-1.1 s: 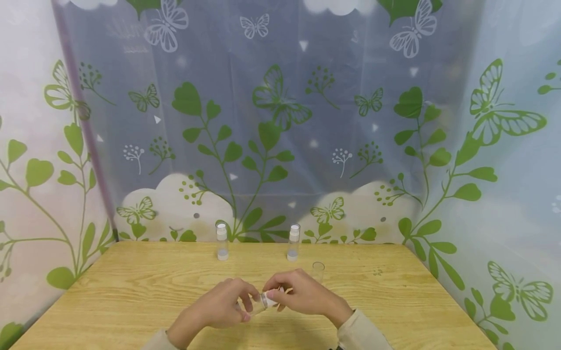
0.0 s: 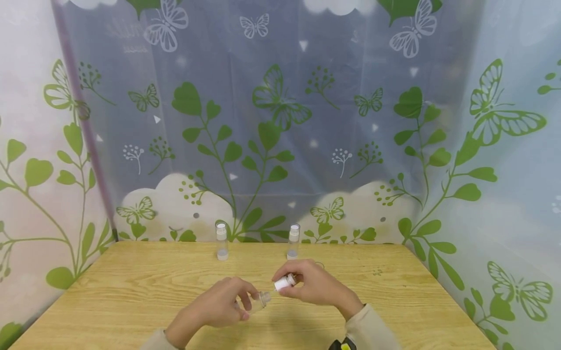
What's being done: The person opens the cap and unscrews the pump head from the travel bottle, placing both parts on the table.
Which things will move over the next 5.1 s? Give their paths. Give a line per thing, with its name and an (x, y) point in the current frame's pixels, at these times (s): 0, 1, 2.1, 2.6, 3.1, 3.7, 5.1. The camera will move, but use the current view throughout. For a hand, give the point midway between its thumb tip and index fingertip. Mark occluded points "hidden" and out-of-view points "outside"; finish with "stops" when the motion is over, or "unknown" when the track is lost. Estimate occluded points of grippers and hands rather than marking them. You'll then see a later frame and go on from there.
white pump head: (284, 282) (320, 252) (359, 260) (355, 262) (348, 267) (345, 272) (345, 276)
right hand: (275, 281) (312, 250) (358, 259) (350, 259) (342, 264) (340, 268) (339, 267)

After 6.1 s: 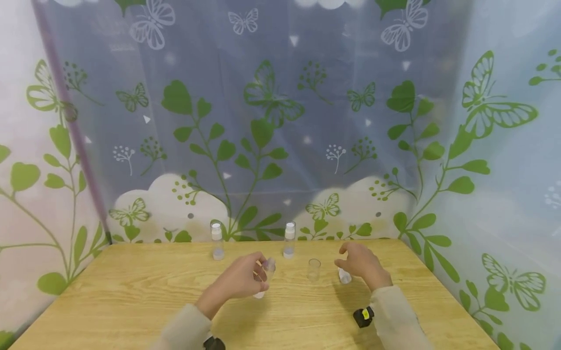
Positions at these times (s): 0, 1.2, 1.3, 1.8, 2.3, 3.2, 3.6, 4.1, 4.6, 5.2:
clear travel bottle body: (265, 276) (280, 269) stops
clear travel bottle body: (289, 248) (289, 248) (289, 248) (289, 248) (289, 248) (289, 248) (289, 246) (283, 246) (269, 249) (252, 247)
white pump head: (289, 231) (289, 231) (289, 231) (289, 231) (289, 231) (289, 231) (289, 231) (284, 231) (273, 233) (265, 237)
clear plastic cap: (290, 227) (290, 227) (290, 227) (290, 227) (290, 227) (290, 227) (290, 226) (284, 227) (274, 228) (269, 233)
left hand: (269, 273) (282, 263) (282, 263) (285, 262) (280, 263) (282, 241) (291, 240) (285, 243) (275, 246) (263, 251)

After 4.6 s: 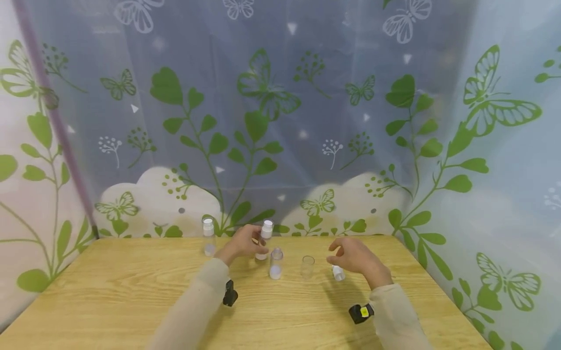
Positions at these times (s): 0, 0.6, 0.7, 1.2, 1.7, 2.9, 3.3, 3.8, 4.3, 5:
clear travel bottle body: (263, 247) (245, 245) (245, 250) (251, 277) (251, 294) (255, 310) (256, 313) (256, 314) (255, 315) (240, 312)
white pump head: (266, 229) (259, 234) (259, 239) (267, 269) (269, 288) (273, 305) (274, 308) (274, 308) (273, 310) (259, 304)
clear plastic cap: (268, 225) (263, 230) (263, 236) (272, 266) (276, 286) (280, 303) (281, 305) (281, 306) (281, 307) (288, 297)
left hand: (269, 243) (256, 249) (256, 252) (259, 274) (259, 291) (262, 307) (263, 310) (263, 310) (261, 311) (248, 307)
right hand: (326, 252) (325, 253) (325, 253) (323, 253) (314, 257) (273, 299) (270, 303) (271, 303) (270, 304) (285, 291)

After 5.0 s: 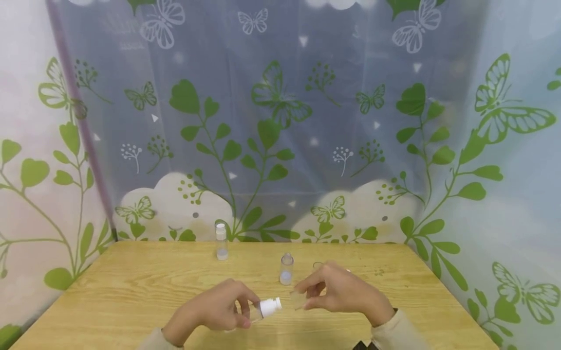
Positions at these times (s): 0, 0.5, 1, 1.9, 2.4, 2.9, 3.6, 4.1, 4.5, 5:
clear travel bottle body: (252, 313) (256, 315) (256, 319) (258, 323) stops
white pump head: (270, 306) (274, 309) (276, 312) (277, 318) (278, 319) stops
clear plastic cap: (299, 299) (306, 289) (315, 284) (322, 288) (322, 291) (323, 293) (321, 302) stops
left hand: (259, 310) (261, 313) (261, 316) (262, 320) stops
right hand: (296, 294) (303, 285) (310, 278) (317, 285) (317, 286) (318, 287) (318, 293) (317, 298) stops

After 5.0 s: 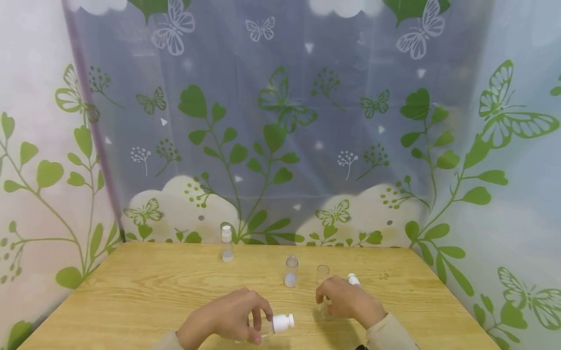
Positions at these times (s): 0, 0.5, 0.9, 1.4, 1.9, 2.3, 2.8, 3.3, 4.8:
clear plastic cap: (325, 308) (327, 305) (328, 301) (329, 297) (329, 297) (329, 297) hidden hidden hidden
right hand: (320, 301) (301, 289) (289, 304) (284, 320) stops

